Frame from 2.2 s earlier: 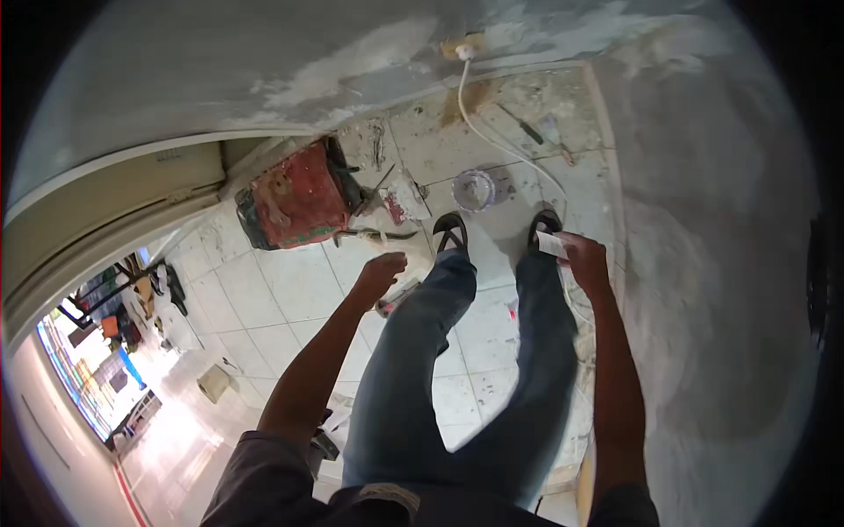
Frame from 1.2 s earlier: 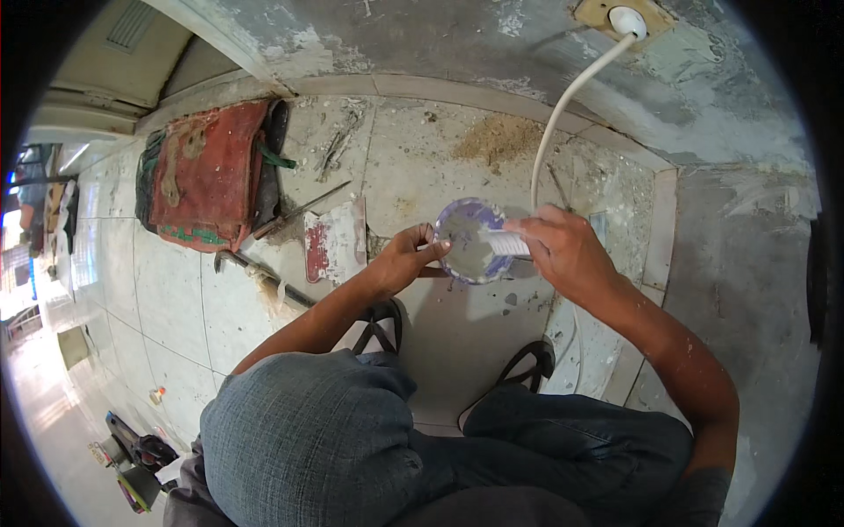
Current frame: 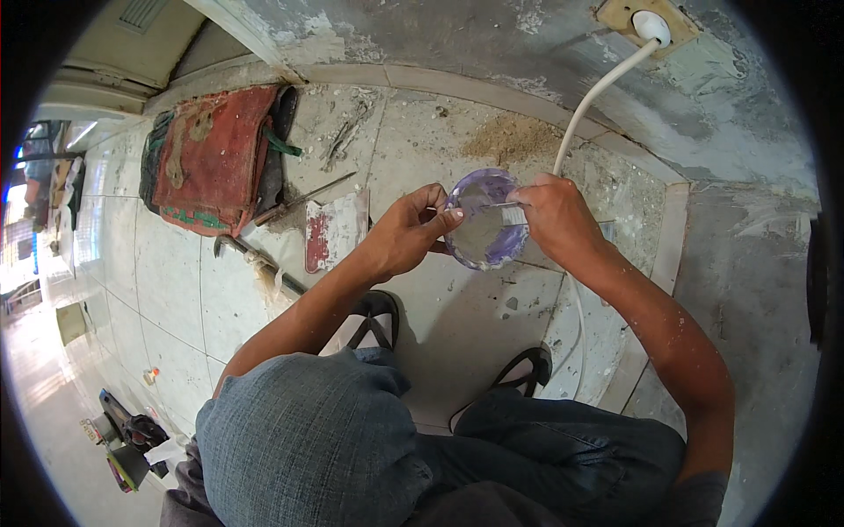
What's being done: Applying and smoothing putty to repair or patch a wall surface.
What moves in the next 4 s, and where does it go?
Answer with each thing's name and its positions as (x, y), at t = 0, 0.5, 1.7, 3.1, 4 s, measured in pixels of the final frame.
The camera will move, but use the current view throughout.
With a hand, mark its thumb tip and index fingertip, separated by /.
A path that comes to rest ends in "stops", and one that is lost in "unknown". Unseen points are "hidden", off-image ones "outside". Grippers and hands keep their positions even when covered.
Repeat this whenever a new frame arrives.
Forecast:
purple plastic bowl: (485, 219) (478, 206) (455, 227) (563, 242) (563, 242)
white and green printed card: (504, 212) (486, 220) (535, 226) (696, 83) (704, 72)
left hand: (461, 211)/(444, 223) (455, 211)/(436, 218) (417, 228)/(408, 229) (682, 74)/(675, 80) (674, 49)/(677, 67)
right hand: (528, 202)/(514, 198) (509, 213)/(497, 210) (559, 234)/(543, 218) (728, 110)/(706, 95) (722, 83)/(706, 73)

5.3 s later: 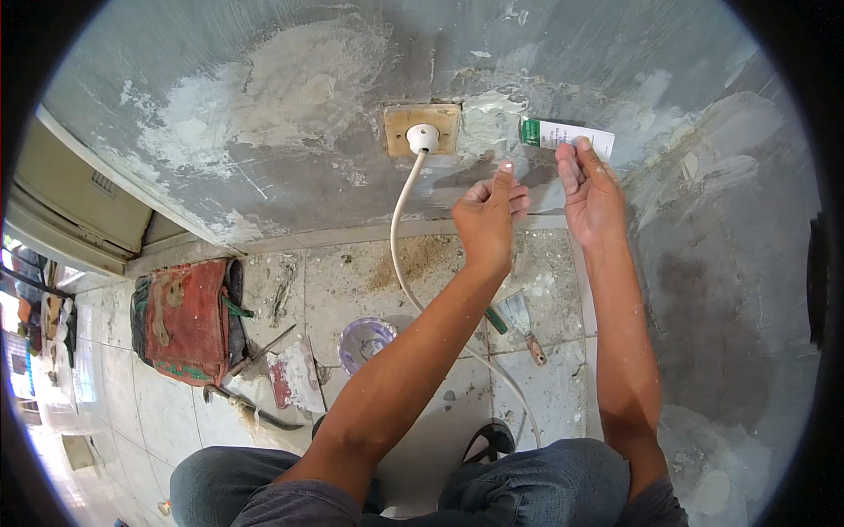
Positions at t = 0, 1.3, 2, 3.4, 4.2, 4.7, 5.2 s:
white and green printed card: (566, 137) (474, 263) (455, 179) (439, 198) (441, 212) (438, 214) (430, 225)
metal putty knife with wooden handle: (526, 327) (518, 322) (543, 248) (489, 245) (494, 240) (491, 240) (486, 247)
left hand: (505, 164)/(515, 186) (449, 275)/(450, 272) (435, 206)/(435, 187) (419, 225)/(435, 194) (424, 242)/(442, 211) (417, 233)/(438, 219) (423, 231)/(434, 217)
right hand: (586, 144)/(572, 142) (525, 347)/(535, 340) (556, 283)/(559, 260) (512, 299)/(515, 267) (517, 293)/(516, 263) stops

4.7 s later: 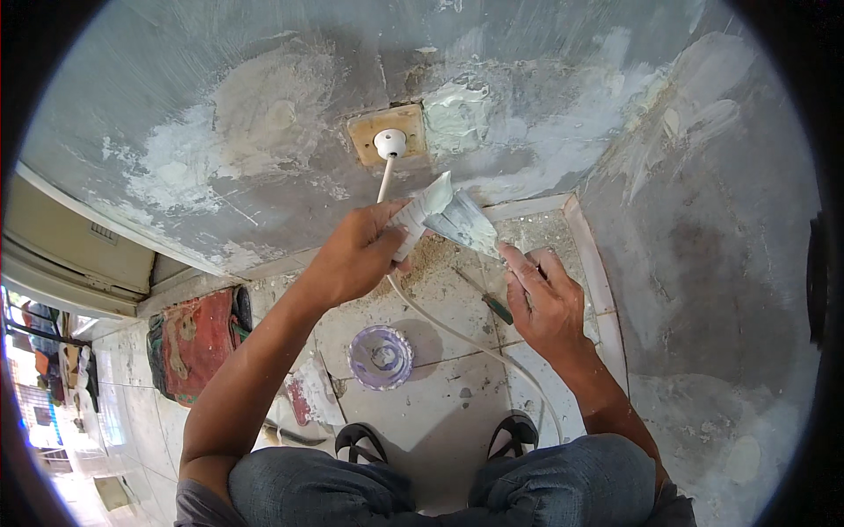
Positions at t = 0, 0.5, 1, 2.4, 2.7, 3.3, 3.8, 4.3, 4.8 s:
white and green printed card: (419, 215) (415, 226) (411, 233) (427, 252) (427, 272) (412, 284) (411, 286) (402, 286) (404, 287)
metal putty knife with wooden handle: (476, 232) (472, 240) (470, 247) (494, 229) (509, 204) (494, 117) (486, 102) (545, 109) (486, 128)
left hand: (401, 236)/(421, 219) (408, 234)/(418, 218) (404, 239)/(425, 215) (390, 281)/(421, 253) (400, 284)/(431, 258) (390, 294)/(427, 273) (388, 295)/(425, 275) (381, 298)/(416, 275) (381, 299)/(416, 278)
right hand: (519, 277)/(508, 247) (518, 280)/(505, 252) (515, 287)/(502, 261) (539, 268)/(529, 238) (558, 224)/(545, 201) (538, 115)/(522, 115) (534, 99)/(521, 97) (587, 116)/(572, 113) (528, 128)/(518, 127)

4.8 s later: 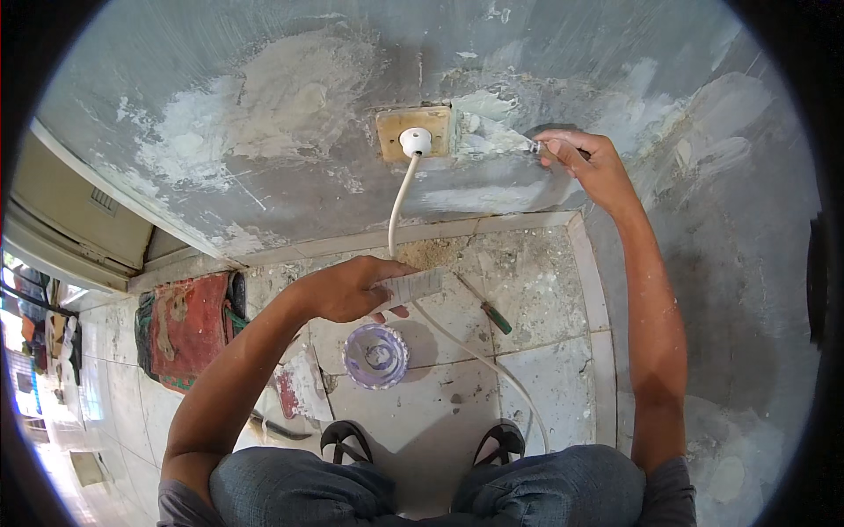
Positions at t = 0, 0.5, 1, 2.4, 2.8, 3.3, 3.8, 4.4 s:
white and green printed card: (410, 287) (405, 288) (406, 285) (386, 295) stops
metal putty knife with wooden handle: (508, 138) (562, 128) (525, 203) (487, 180) (485, 168) (494, 146) (503, 144) (505, 140)
left hand: (387, 297)/(422, 280) (382, 296)/(417, 279) (382, 293)/(418, 280) (367, 304)/(399, 292) stops
right hand: (549, 143)/(539, 141) (606, 142)/(595, 137) (553, 249)/(554, 224) (482, 223)/(496, 208) (481, 209)/(496, 191) (488, 193)/(500, 176) (504, 191)/(516, 171) (510, 187)/(519, 167)

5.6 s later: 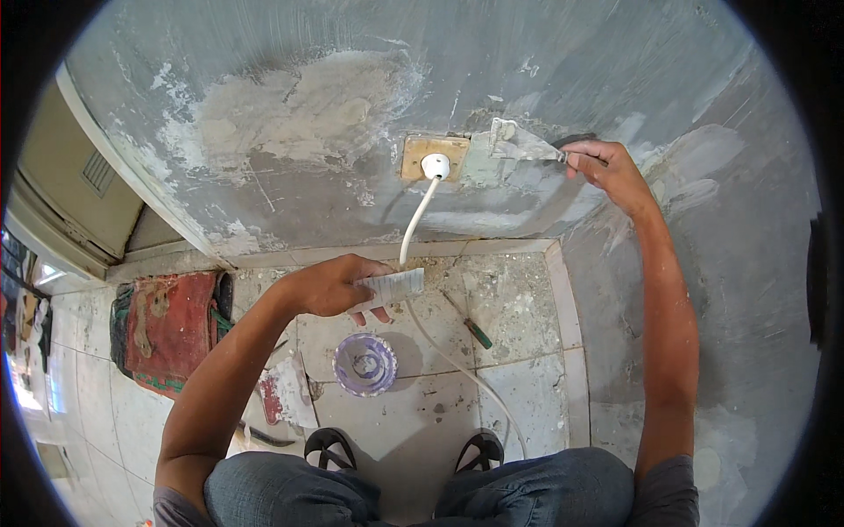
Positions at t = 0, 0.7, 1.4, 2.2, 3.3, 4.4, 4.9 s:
white and green printed card: (390, 286) (389, 287) (390, 288) (397, 292) (413, 285) (320, 421) (320, 421)
metal putty knife with wooden handle: (531, 148) (572, 161) (571, 155) (521, 184) (548, 206) (542, 171) (525, 192)
left hand: (370, 297)/(398, 285) (365, 296)/(392, 287) (366, 297)/(389, 286) (369, 300)/(393, 290) (383, 292)/(402, 281) (293, 405)/(274, 394) (278, 397)/(268, 392)
right hand: (570, 159)/(562, 154) (610, 179)/(602, 175) (604, 179)/(599, 173) (553, 210)/(550, 199) (574, 231)/(574, 214) (572, 202)/(569, 183) (559, 219)/(560, 199)

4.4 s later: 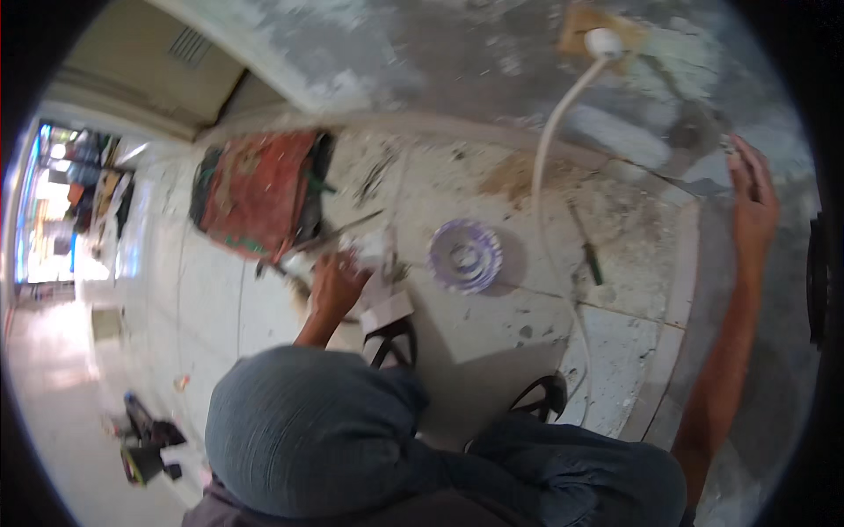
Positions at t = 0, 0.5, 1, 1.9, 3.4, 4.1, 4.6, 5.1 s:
metal putty knife with wooden handle: (699, 112) (682, 123) (700, 142) (693, 126) (661, 79) (658, 73) (699, 89) (656, 101)
wide red scraper caked with putty: (367, 261) (376, 277) (547, 95) (690, 117) (669, 96) (671, 100) (666, 98) (664, 98)
left hand: (368, 285)/(351, 270) (354, 274)/(345, 266) (374, 104)/(378, 112) (601, 146)/(594, 95) (599, 137)/(596, 81) (600, 135)/(600, 81) (598, 135)/(596, 81) (596, 134)/(593, 80)
right hand: (724, 159)/(723, 139) (709, 170)/(716, 147) (718, 190)/(727, 172) (715, 173)/(726, 155) (700, 105)/(689, 95) (695, 98)/(687, 90) (732, 119)/(726, 109) (694, 127)/(687, 115)

